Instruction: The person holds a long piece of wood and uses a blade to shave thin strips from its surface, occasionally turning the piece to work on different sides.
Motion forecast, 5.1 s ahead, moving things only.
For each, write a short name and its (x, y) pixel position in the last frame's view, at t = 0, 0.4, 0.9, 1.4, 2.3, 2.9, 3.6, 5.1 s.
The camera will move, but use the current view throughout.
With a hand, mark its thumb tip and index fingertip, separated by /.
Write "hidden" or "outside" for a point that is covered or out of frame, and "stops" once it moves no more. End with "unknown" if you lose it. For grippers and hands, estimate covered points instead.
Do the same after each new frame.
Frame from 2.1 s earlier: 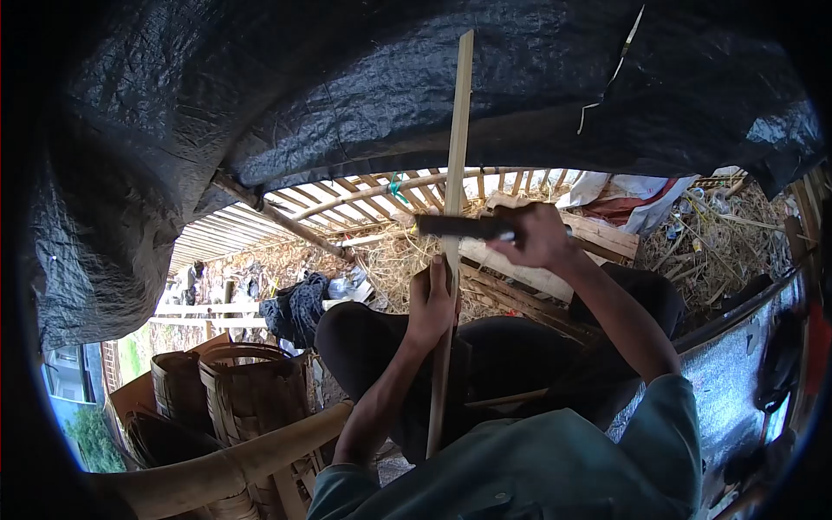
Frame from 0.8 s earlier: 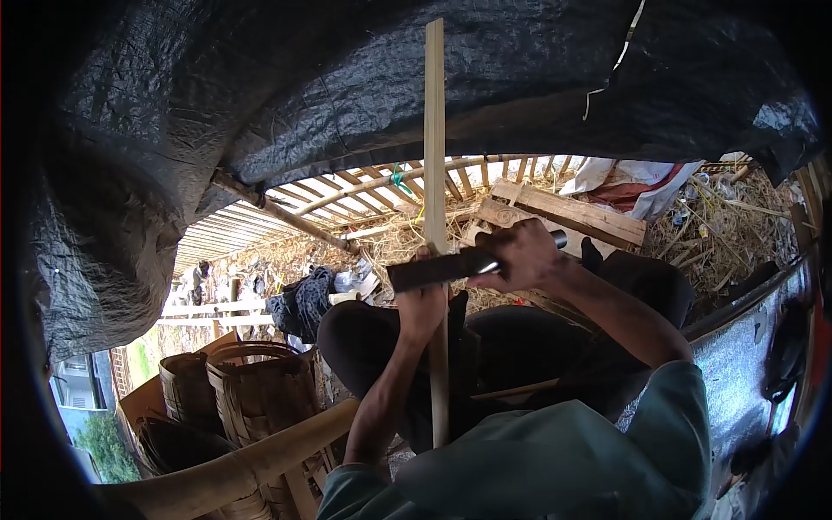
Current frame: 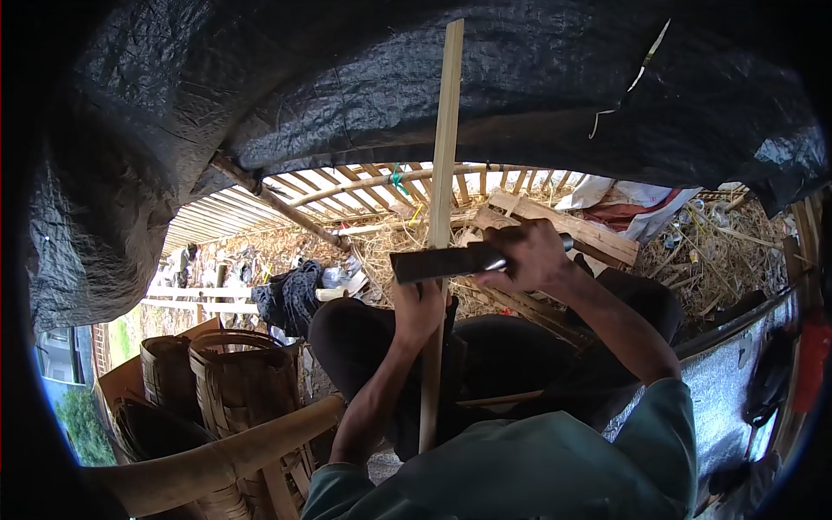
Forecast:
long pale bamboo strip: (438, 235) (444, 241) (435, 241) (440, 234) (452, 237) (451, 233) (457, 250) (455, 255)
broad dark knife with metal handle: (478, 257) (485, 235) (505, 215) (488, 242) (495, 201) (569, 114) (547, 189) (484, 258)
left hand: (430, 251)/(442, 271) (431, 255)/(444, 281) (422, 254)/(443, 285) (422, 255)/(446, 288) (436, 260)/(457, 294) (435, 261)/(453, 298) (455, 264)/(458, 292) (461, 266)/(466, 257)
right hand: (471, 278)/(486, 236) (478, 254)/(495, 218) (500, 237)/(508, 202) (483, 259)/(493, 227) (496, 225)/(509, 189) (563, 107)/(558, 133) (567, 168)/(530, 208) (490, 229)/(479, 273)

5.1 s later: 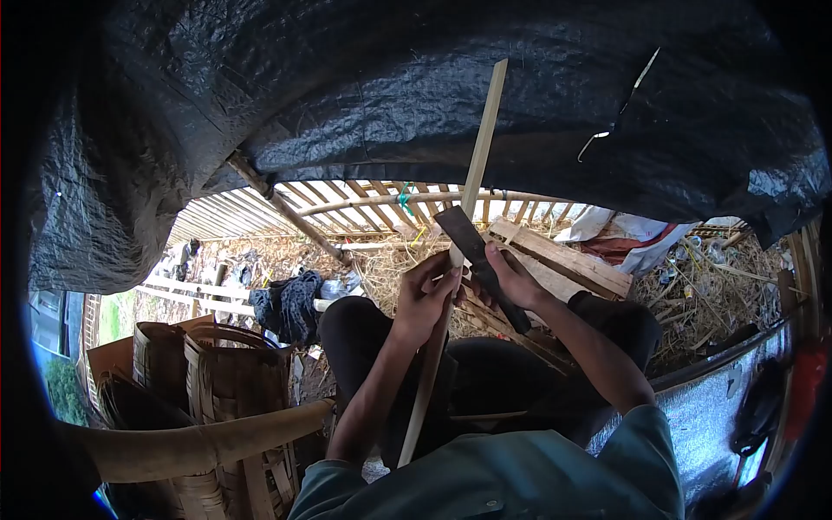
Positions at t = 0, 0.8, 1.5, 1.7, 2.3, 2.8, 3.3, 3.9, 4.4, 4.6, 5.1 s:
long pale bamboo strip: (456, 260) (435, 267) (465, 255) (462, 249) (464, 256) (465, 250) (466, 245) (468, 248) (461, 250) (477, 257) (478, 265)
broad dark knife with metal handle: (482, 266) (508, 242) (489, 286) (491, 273) (534, 199) (505, 237) (503, 271) (522, 210) (516, 220) (547, 104) (538, 207)
left hand: (461, 270)/(466, 263) (437, 264)/(445, 260) (459, 280)/(467, 298) (454, 267)/(466, 290) (449, 282)/(462, 301) (462, 245)/(477, 260) (463, 261)/(469, 269) (463, 249)/(470, 264) (459, 241)/(461, 256) (471, 253)/(474, 272) (476, 262)/(480, 284)
right hand: (490, 239)/(477, 282) (505, 248)/(517, 249) (474, 304)/(492, 280) (473, 292)/(490, 263) (533, 202)/(537, 214) (496, 242)/(501, 244) (476, 284)/(498, 260) (500, 219)/(518, 202) (491, 220)/(512, 199) (525, 97)/(549, 108) (520, 229)/(528, 193)

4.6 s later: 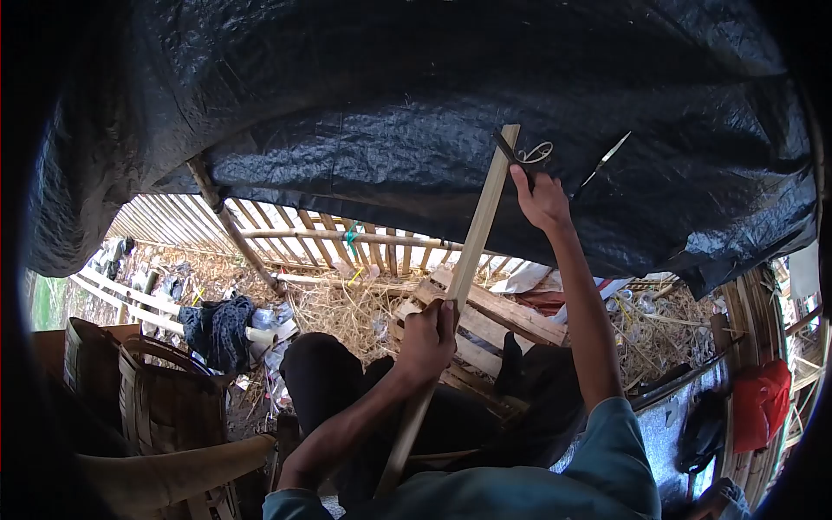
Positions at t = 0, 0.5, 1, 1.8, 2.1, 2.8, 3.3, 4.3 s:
long pale bamboo strip: (454, 307) (453, 314) (436, 303) (430, 306) (428, 305) (427, 286) (430, 297) (430, 286)
broad dark knife with metal handle: (525, 173) (506, 264) (552, 228) (464, 298) (461, 304) (458, 314) (454, 322) (475, 304)
left hand: (450, 303)/(448, 320) (453, 311)/(452, 331) (427, 303)/(433, 330) (438, 322)/(436, 324) (435, 326)/(429, 334) (427, 314)/(425, 316) (420, 310)/(429, 322) (415, 301)/(429, 326)
right hand: (509, 165)/(524, 175) (488, 283)/(497, 251) (547, 190)/(546, 223) (453, 301)/(458, 301) (445, 303)/(453, 303) (442, 320)/(454, 309) (434, 334)/(449, 318) (461, 309)/(470, 302)

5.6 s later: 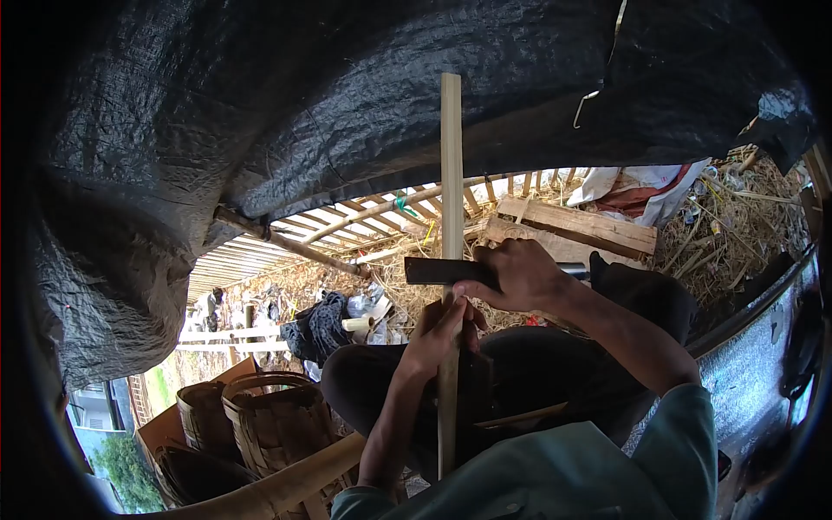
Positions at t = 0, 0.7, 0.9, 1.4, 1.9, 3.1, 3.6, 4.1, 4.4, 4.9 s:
long pale bamboo strip: (452, 276) (407, 284) (397, 294) (438, 291) (452, 261) (463, 271) (451, 270) (452, 262) stops
broad dark knife with metal handle: (491, 272) (487, 263) (488, 268) (481, 260) (484, 267) (520, 164) (484, 279) stops
left hand: (462, 295)/(472, 314) (396, 279)/(416, 284) (384, 254)/(402, 264) (430, 256)/(449, 275) (461, 273)/(463, 266) (449, 265)/(468, 295) (453, 295)/(462, 282) (450, 286)/(464, 290) (455, 279)/(463, 307) (444, 266)/(460, 300)
right hand: (459, 291)/(484, 264) (464, 282)/(483, 260) (465, 290)/(480, 262) (454, 296)/(477, 253) (461, 294)/(482, 262) (499, 170)/(523, 171) (455, 315)/(471, 273) (458, 312)/(471, 268) (459, 310)/(474, 267) (458, 305)/(480, 272)

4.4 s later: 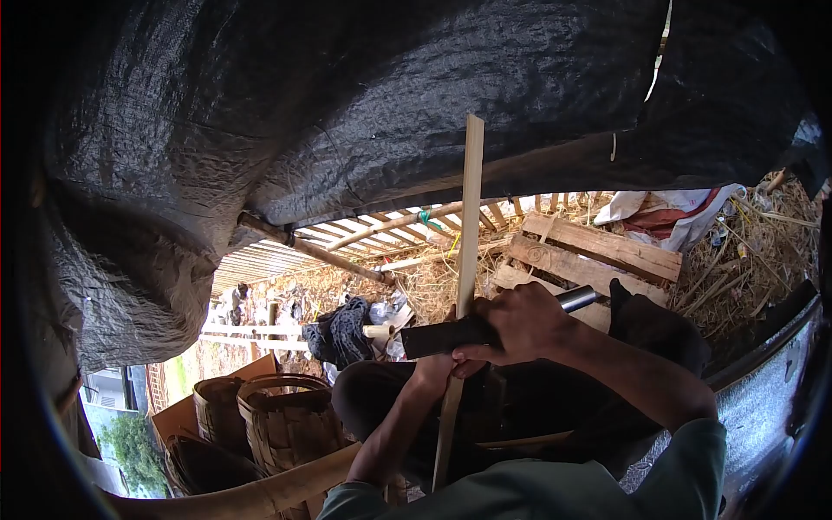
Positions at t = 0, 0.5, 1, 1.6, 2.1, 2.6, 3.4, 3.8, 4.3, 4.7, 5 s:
long pale bamboo strip: (464, 303) (463, 303) (468, 304) (462, 309) (450, 324) (462, 320) (483, 322) (491, 324) (491, 324) (474, 328) (526, 354)
broad dark knife with metal handle: (494, 324) (493, 320) (497, 321) (491, 326) (488, 291) (507, 320) (526, 260) (524, 255) (524, 180) (507, 291) (609, 146)
left hand: (463, 323)/(468, 352) (453, 310)/(466, 344) (457, 309)/(469, 342) (447, 310)/(466, 347) (439, 313)/(456, 344) (449, 317)/(464, 355) (473, 317)/(488, 353) (481, 327)/(494, 362) (479, 325)/(497, 356) (466, 326)/(482, 356) (513, 350)/(519, 382)
right hand: (463, 357)/(484, 311) (462, 352)/(489, 316) (465, 355)/(496, 314) (458, 358)/(490, 322) (455, 313)/(492, 290) (474, 350)/(505, 305) (487, 275)/(518, 257) (493, 267)/(517, 253) (491, 189)/(539, 181) (484, 303)/(508, 265) (584, 93)/(599, 136)

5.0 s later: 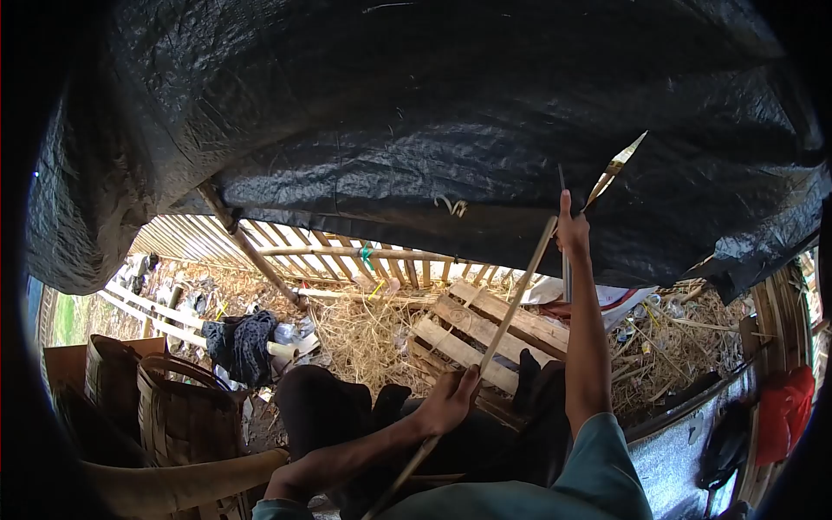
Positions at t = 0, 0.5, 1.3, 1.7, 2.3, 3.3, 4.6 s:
long pale bamboo strip: (482, 368) (440, 345) (442, 333) (428, 327) (424, 315) (431, 340) (437, 307)
broad dark knife with metal handle: (566, 230) (502, 270) (477, 326) (459, 344) (534, 238) (464, 297) (472, 328)
left hand: (473, 363)/(472, 393) (444, 326)/(442, 351) (439, 324)/(450, 347) (427, 339)/(436, 332) (416, 315)/(426, 337) (443, 336)/(445, 345) (437, 339)/(441, 341)
right hand: (561, 188)/(559, 222) (489, 270)/(501, 278) (455, 341)/(472, 321) (431, 364)/(456, 336) (523, 231)/(530, 261) (440, 308)/(454, 301) (441, 342)/(465, 318)

